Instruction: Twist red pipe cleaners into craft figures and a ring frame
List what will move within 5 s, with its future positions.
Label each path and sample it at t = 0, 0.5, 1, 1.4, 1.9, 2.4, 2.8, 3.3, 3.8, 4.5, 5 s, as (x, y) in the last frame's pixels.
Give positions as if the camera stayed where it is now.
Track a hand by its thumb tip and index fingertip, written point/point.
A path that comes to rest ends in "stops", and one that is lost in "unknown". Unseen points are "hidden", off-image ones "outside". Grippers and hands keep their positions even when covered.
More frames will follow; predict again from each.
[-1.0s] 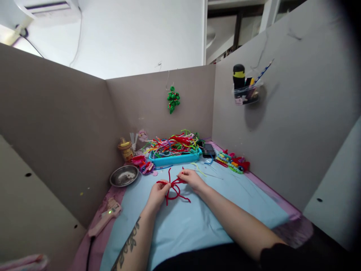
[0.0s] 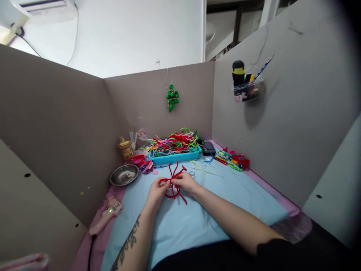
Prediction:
left hand: (171, 182)/(169, 181) (173, 186)/(172, 187) (168, 179)/(168, 182) (164, 178)/(163, 175) (176, 184)/(174, 191) (178, 185)/(175, 189) (179, 187)/(176, 191) (179, 187)/(176, 191) (174, 180)/(173, 185) (170, 179)/(171, 183) (171, 183)/(173, 187)
right hand: (170, 181)/(172, 183) (173, 176)/(179, 179) (174, 181)/(179, 183) (173, 182)/(176, 183) (175, 172)/(177, 177) (175, 173)/(178, 178) (175, 172)/(180, 178) (174, 173)/(180, 177) (172, 178)/(174, 180) (173, 176)/(177, 176) (174, 176)/(175, 176)

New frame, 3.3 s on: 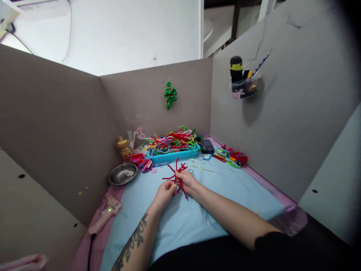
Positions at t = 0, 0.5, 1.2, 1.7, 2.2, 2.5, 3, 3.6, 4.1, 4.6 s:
red pipe cleaner star figure: (176, 174) (171, 175) (169, 173) (173, 172) (172, 173) (174, 174) (174, 175) (174, 176) (172, 175) (170, 172)
left hand: (178, 185)/(175, 189) (173, 178)/(173, 183) (169, 177)/(170, 181) (170, 181)/(172, 185) (171, 182)/(172, 186) (172, 182)/(173, 186) (173, 183)/(174, 187) (172, 184)/(173, 188) (173, 183)/(172, 188) (168, 178)/(168, 180)
right hand: (173, 171)/(179, 175) (171, 176)/(173, 177) (172, 174)/(175, 174) (172, 174)/(174, 173) (171, 173)/(174, 177) (172, 174)/(175, 176) (173, 175)/(177, 178) (171, 176)/(177, 179) (172, 174)/(174, 179) (168, 177)/(166, 179)

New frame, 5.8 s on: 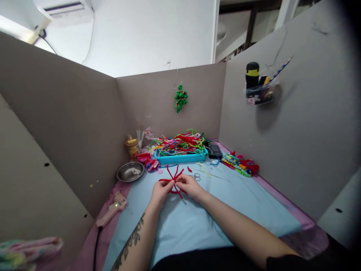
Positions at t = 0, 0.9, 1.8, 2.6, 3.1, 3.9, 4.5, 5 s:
left hand: (175, 181)/(175, 182) (176, 180)/(174, 181) (174, 179)/(173, 180) (180, 184)/(178, 183) (178, 182)/(177, 183) (173, 178)/(172, 175) (177, 180)/(177, 177) (175, 179)/(174, 183)
right hand: (175, 184)/(177, 183) (178, 182)/(177, 182) (182, 174)/(181, 176) (183, 173)/(181, 169) (183, 171)/(185, 175) (184, 174)/(185, 170) (178, 177)/(179, 177) (181, 174)/(185, 178)

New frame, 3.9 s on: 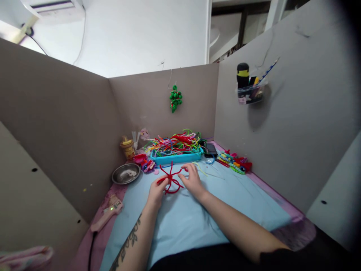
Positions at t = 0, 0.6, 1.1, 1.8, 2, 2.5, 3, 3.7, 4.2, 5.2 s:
red pipe cleaner star figure: (170, 177) (173, 176) (175, 176) (172, 179) (172, 179) (172, 180) (170, 177) (168, 180) (164, 178) (146, 185)
single red pipe cleaner: hidden hidden hidden hidden hidden hidden hidden (175, 181) (182, 169) (177, 181)
left hand: (169, 179)/(169, 176) (173, 180)/(174, 178) (171, 179)/(170, 184) (174, 182)/(172, 182) (173, 182)/(172, 181) (173, 183)/(173, 183) (170, 179)/(170, 181) (169, 178)/(167, 180) (166, 180)/(163, 177) (165, 185)/(167, 186)
right hand: (180, 174)/(180, 170) (174, 178)/(175, 177) (177, 174)/(181, 178) (173, 180)/(175, 180) (173, 183)/(175, 179) (172, 183)/(174, 180) (174, 177)/(173, 177) (175, 180)/(172, 181) (187, 171)/(184, 171) (194, 177)/(193, 176)

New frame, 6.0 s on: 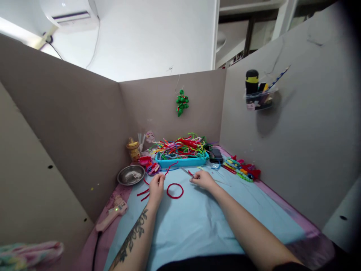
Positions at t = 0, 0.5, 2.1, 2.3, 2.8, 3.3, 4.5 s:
single red pipe cleaner: (170, 168) (180, 174) (187, 162) (189, 161) (194, 167) stops
small metal scissors: (191, 175) (181, 192) (199, 170) (200, 170) (210, 165) (210, 165) (220, 165)
left hand: (164, 177)/(165, 178) (169, 180)/(171, 181) (183, 160)/(185, 162) (181, 160)/(183, 162) (186, 165)/(188, 166) stops
right hand: (192, 180)/(194, 182) (179, 201)/(183, 204) (190, 182)/(194, 183) (190, 182)/(194, 183) (193, 169)/(190, 183) (193, 168)/(190, 184) (192, 170)/(187, 186)

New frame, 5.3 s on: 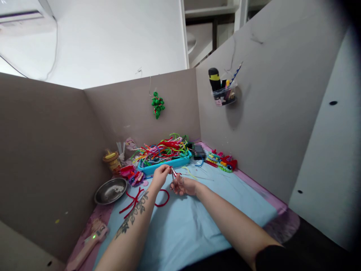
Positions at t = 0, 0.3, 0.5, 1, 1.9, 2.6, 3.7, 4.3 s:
single red pipe cleaner: (174, 172) (174, 171) (170, 167) (164, 172) (163, 188) (163, 188) (166, 192) (166, 193)
small metal scissors: (176, 177) (175, 175) (174, 175) (180, 170) hidden hidden hidden hidden
left hand: (170, 168)/(171, 171) (169, 167)/(170, 171) (169, 167)/(170, 170) (164, 172)/(165, 172) (161, 190)/(163, 189) (162, 191)/(164, 187) (166, 194)/(168, 194) (166, 194)/(167, 196)
right hand: (176, 171)/(173, 188) (178, 173)/(176, 187) (176, 175)/(178, 185) (178, 179)/(183, 181) (166, 187)/(163, 185) (167, 188)/(165, 190) (168, 190)/(169, 193) (168, 191)/(167, 194)

